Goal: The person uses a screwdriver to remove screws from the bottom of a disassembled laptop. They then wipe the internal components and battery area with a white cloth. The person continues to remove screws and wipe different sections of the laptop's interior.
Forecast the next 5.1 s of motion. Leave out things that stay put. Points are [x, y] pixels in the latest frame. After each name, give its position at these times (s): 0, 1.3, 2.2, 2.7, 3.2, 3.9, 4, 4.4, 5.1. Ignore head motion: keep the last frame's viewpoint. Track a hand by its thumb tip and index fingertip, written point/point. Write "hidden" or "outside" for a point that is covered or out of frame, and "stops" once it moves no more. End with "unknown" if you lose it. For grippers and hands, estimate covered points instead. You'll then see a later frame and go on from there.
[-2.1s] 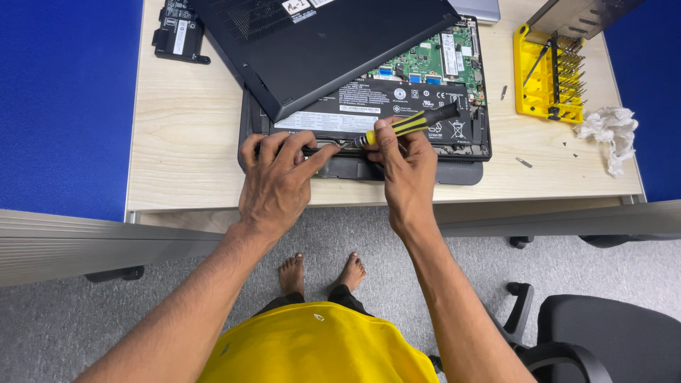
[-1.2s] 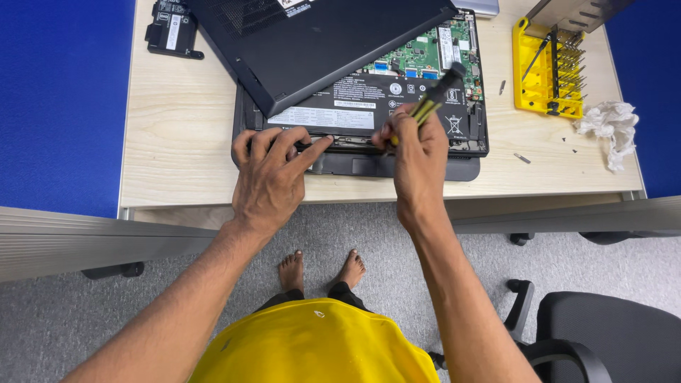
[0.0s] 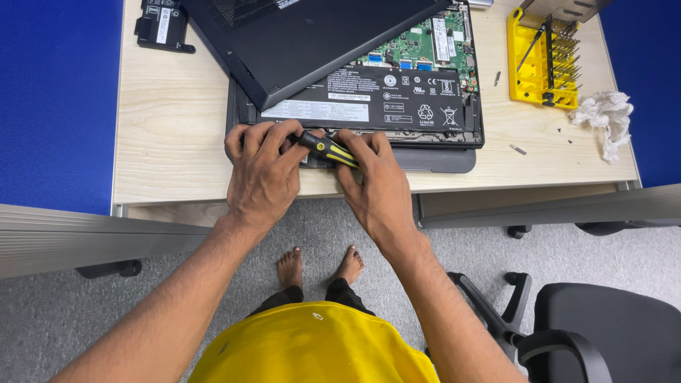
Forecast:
yellow and black screwdriver: [336, 153] [335, 162] [391, 123] [389, 124] [390, 124] [391, 124] [389, 124] [389, 124] [380, 126]
right hand: [341, 168]/[341, 132] [340, 179]/[335, 139] [378, 120]/[370, 120] [374, 123]/[366, 121] [375, 124]/[365, 121] [375, 123]/[366, 122] [375, 123]/[365, 121] [374, 124]/[364, 122] [373, 144]/[365, 142]

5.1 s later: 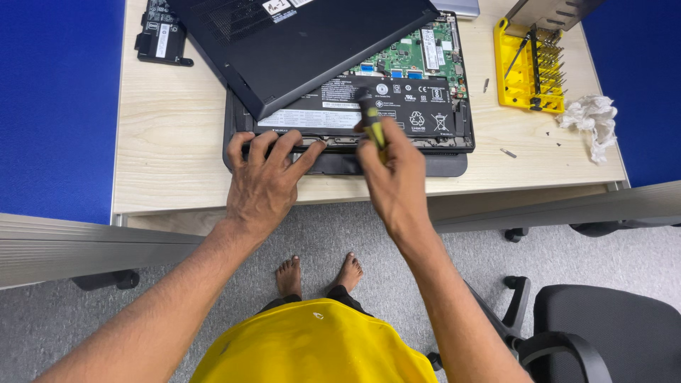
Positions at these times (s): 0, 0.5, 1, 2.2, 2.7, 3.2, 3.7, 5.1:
yellow and black screwdriver: [375, 130] [339, 158] [341, 161] [374, 167] [372, 168] [374, 168] [381, 172] [438, 164]
left hand: [291, 163]/[321, 149] [295, 162]/[314, 157] [297, 165]/[315, 162] [328, 179]/[332, 147] [345, 183]/[345, 161] [346, 180]/[347, 156] [354, 189]/[352, 163] [409, 188]/[400, 150]
right hand: [368, 147]/[360, 145] [343, 173]/[341, 140] [342, 174]/[338, 140] [370, 177]/[368, 142] [368, 176]/[367, 135] [370, 177]/[368, 142] [379, 183]/[377, 146] [436, 173]/[440, 139]

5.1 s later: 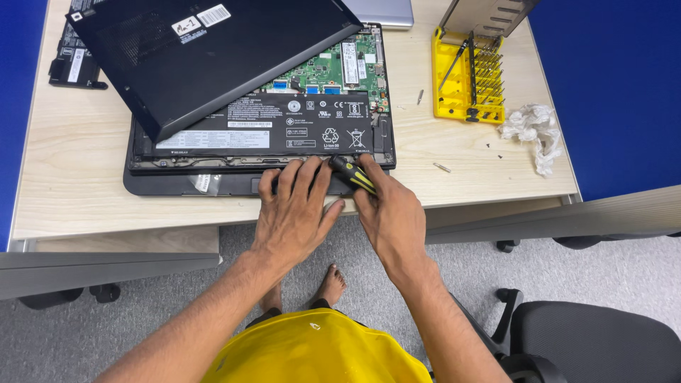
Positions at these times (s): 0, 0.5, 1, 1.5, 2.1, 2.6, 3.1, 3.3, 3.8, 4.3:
yellow and black screwdriver: [363, 182] [373, 179] [420, 147] [427, 142] [415, 133] stops
black laptop bottom cover: [208, 51] [208, 51] [208, 51] [208, 51] [208, 51] [208, 51] [218, 31] [203, 10] outside outside
left hand: [340, 207]/[327, 168] [347, 207]/[343, 169] [334, 210]/[326, 168] [332, 213]/[327, 170] [331, 220]/[329, 176] [156, 124]/[117, 90] [145, 86]/[133, 75] [119, 54]/[124, 36] outside outside
right hand: [359, 193]/[364, 156] [366, 186]/[367, 157] [427, 164]/[428, 142] [431, 160]/[437, 135] [408, 179]/[405, 152] [400, 90]/[404, 80] [355, 32]/[366, 29] [348, 32]/[368, 24] outside/[385, 10] [383, 7]/[397, 6]

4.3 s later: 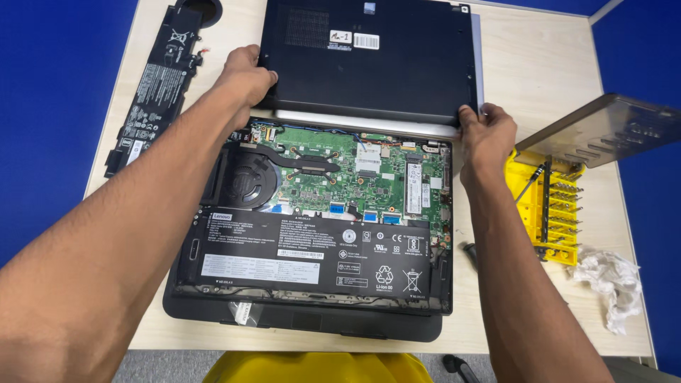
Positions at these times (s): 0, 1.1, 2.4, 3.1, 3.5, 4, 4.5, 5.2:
black laptop bottom cover: [366, 57] [331, 117] stops
crumpled white cloth: [610, 282] [634, 251] [168, 312] [225, 308] [228, 313] [233, 310] [233, 314] [261, 363]
left hand: [273, 77]/[271, 63] [117, 232]/[132, 209] [178, 260]/[182, 246] [185, 258]/[189, 245] [184, 265]/[187, 245] [194, 272]/[185, 244] [191, 275]/[184, 246] [186, 282]/[181, 253]
right hand: [462, 109]/[476, 105] [618, 248]/[634, 235] [190, 326]/[181, 300] [226, 331]/[223, 300] [236, 333]/[234, 303] [246, 330]/[243, 297] [240, 330]/[238, 303] [271, 341]/[288, 328]

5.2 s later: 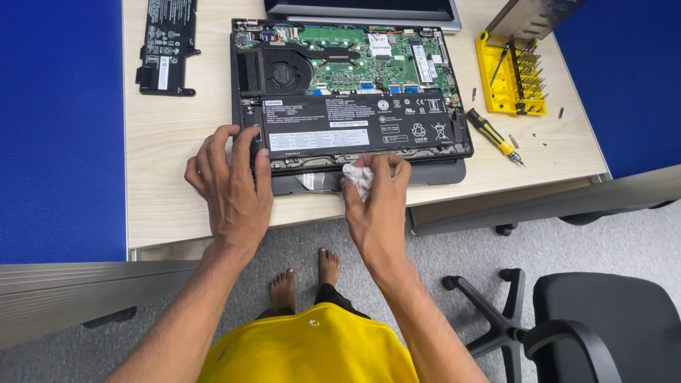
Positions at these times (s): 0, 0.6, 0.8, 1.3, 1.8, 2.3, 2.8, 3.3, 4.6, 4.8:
crumpled white cloth: [359, 178] [311, 164] [314, 171] [343, 160] [351, 161] [373, 158] [375, 162] [394, 167] [406, 157] [417, 156]
left hand: [264, 156]/[255, 134] [265, 156]/[255, 135] [266, 160]/[255, 138] [310, 182]/[312, 165] [307, 185]/[307, 164] [305, 182]/[307, 162] [303, 185]/[307, 165] [343, 184]/[349, 160] [370, 184]/[375, 159] [369, 183]/[374, 158]
right hand: [352, 180]/[366, 162] [317, 177]/[314, 158] [324, 175]/[323, 158] [347, 173]/[347, 155] [358, 174]/[358, 157] [375, 171]/[375, 153] [374, 176]/[374, 158] [393, 166]/[389, 152] [407, 158]/[409, 147] [420, 156]/[421, 148]

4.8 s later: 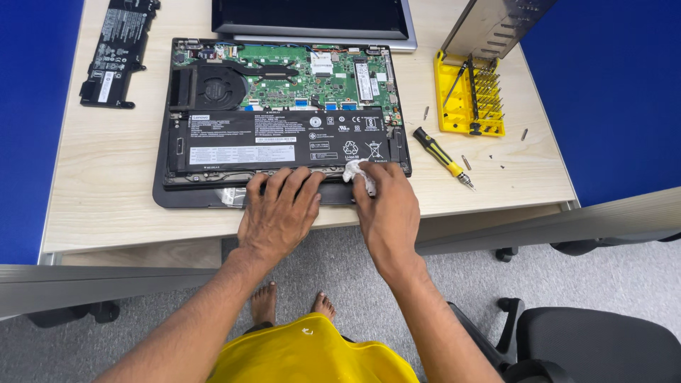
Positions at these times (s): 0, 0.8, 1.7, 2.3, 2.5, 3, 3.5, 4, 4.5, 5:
crumpled white cloth: [358, 176] [392, 207] [364, 171] [380, 176] [380, 171] [395, 175] [424, 175] [404, 172] [383, 164] [386, 169]
left hand: [317, 201]/[321, 176] [307, 202]/[310, 177] [342, 202]/[347, 174] [339, 199]/[344, 171] [340, 199]/[343, 170] [341, 201]/[347, 173] [340, 200]/[349, 174] [362, 201]/[371, 176] stops
right hand: [359, 176]/[364, 167] [388, 203]/[384, 198] [356, 180]/[362, 161] [374, 173]/[380, 165] [375, 171]/[382, 162] [388, 171]/[395, 168] [412, 167]/[417, 175] [400, 177]/[405, 162] [388, 176]/[387, 160] [386, 173]/[389, 158]

